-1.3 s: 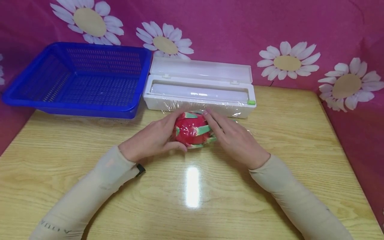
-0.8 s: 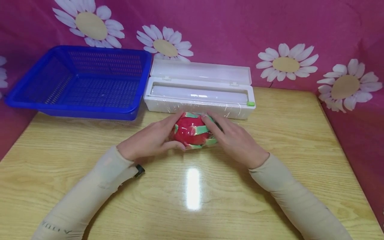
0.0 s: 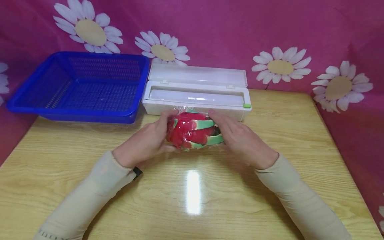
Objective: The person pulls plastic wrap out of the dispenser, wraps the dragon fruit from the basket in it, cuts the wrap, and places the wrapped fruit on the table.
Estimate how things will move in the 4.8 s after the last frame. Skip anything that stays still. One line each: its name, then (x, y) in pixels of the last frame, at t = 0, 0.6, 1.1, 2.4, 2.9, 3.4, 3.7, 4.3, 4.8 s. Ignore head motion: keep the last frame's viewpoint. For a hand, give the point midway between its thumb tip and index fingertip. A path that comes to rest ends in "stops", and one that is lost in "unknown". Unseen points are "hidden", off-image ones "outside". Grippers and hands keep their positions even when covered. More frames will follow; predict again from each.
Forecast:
dragon fruit in clear plastic wrap: (194, 131) (195, 123) (195, 117) (195, 105) (195, 104) (195, 103) (195, 102) (196, 99) (197, 96)
left hand: (183, 131) (184, 126) (183, 121) (183, 109) (182, 108) (183, 111) (183, 110) (184, 106) (183, 103)
right hand: (216, 128) (217, 124) (219, 118) (219, 109) (222, 107) (223, 106) (223, 107) (225, 105) (226, 102)

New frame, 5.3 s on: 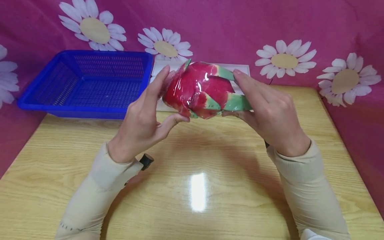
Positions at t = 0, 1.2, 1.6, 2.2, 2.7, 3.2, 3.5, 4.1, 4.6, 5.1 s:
dragon fruit in clear plastic wrap: (201, 90) (202, 90) (202, 91) (202, 96) (203, 101) (203, 106) (203, 109) (203, 116) (204, 120) (202, 121)
left hand: (182, 98) (182, 99) (183, 100) (182, 105) (181, 109) (182, 110) (183, 110) (183, 113) (184, 115) (185, 110)
right hand: (230, 95) (235, 97) (235, 98) (237, 104) (236, 108) (237, 112) (237, 113) (237, 116) (236, 119) (230, 117)

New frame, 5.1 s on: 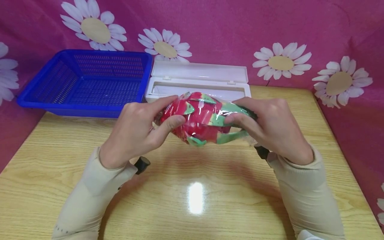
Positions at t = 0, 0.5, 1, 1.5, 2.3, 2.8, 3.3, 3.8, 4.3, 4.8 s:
dragon fruit in clear plastic wrap: (202, 119) (202, 120) (203, 120) (203, 119) (200, 114) (197, 110) (197, 115) (200, 111) stops
left hand: (185, 109) (189, 108) (200, 125) (191, 117) (189, 116) (187, 113) (187, 117) (186, 113) (186, 105) (183, 105)
right hand: (228, 115) (224, 114) (224, 113) (226, 112) (234, 96) (220, 107) (225, 113) (225, 116) (224, 119) (222, 118)

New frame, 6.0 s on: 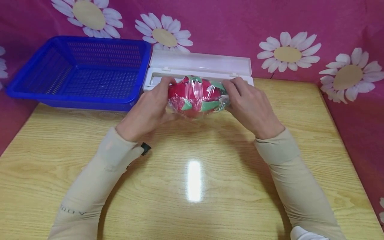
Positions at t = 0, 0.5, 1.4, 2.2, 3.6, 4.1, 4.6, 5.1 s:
dragon fruit in clear plastic wrap: (197, 97) (198, 90) (199, 86) (200, 79) (203, 67) (203, 66) (204, 64) (206, 62)
left hand: (183, 100) (180, 93) (182, 87) (180, 79) (178, 70) (177, 69) (176, 68) (175, 67)
right hand: (225, 92) (227, 90) (227, 85) (231, 76) (237, 68) (240, 64) (246, 61) (250, 58)

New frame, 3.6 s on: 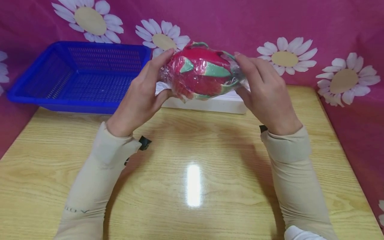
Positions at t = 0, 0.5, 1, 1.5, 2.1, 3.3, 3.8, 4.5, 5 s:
dragon fruit in clear plastic wrap: (202, 71) (202, 70) (203, 68) (205, 66) (206, 68) (208, 77) (207, 84) (209, 94) (208, 95)
left hand: (177, 74) (177, 73) (176, 72) (175, 71) (172, 72) (170, 82) (171, 88) (174, 98) (178, 100)
right hand: (235, 72) (238, 68) (244, 65) (248, 63) (255, 64) (260, 75) (254, 80) (250, 93) (247, 95)

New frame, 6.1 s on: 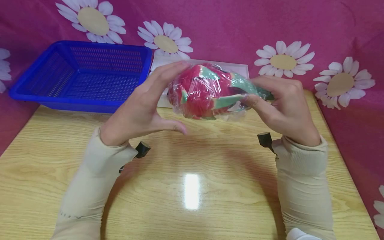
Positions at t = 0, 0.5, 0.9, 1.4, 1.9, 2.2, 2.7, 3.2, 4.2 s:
dragon fruit in clear plastic wrap: (208, 91) (209, 94) (210, 95) (204, 90) (204, 89) (201, 89) (201, 84) (204, 76) (207, 73)
left hand: (190, 102) (196, 100) (195, 101) (193, 96) (192, 95) (189, 95) (183, 87) (183, 85) (182, 77)
right hand: (242, 94) (239, 98) (240, 94) (230, 100) (235, 98) (236, 93) (239, 87) (244, 82) (248, 79)

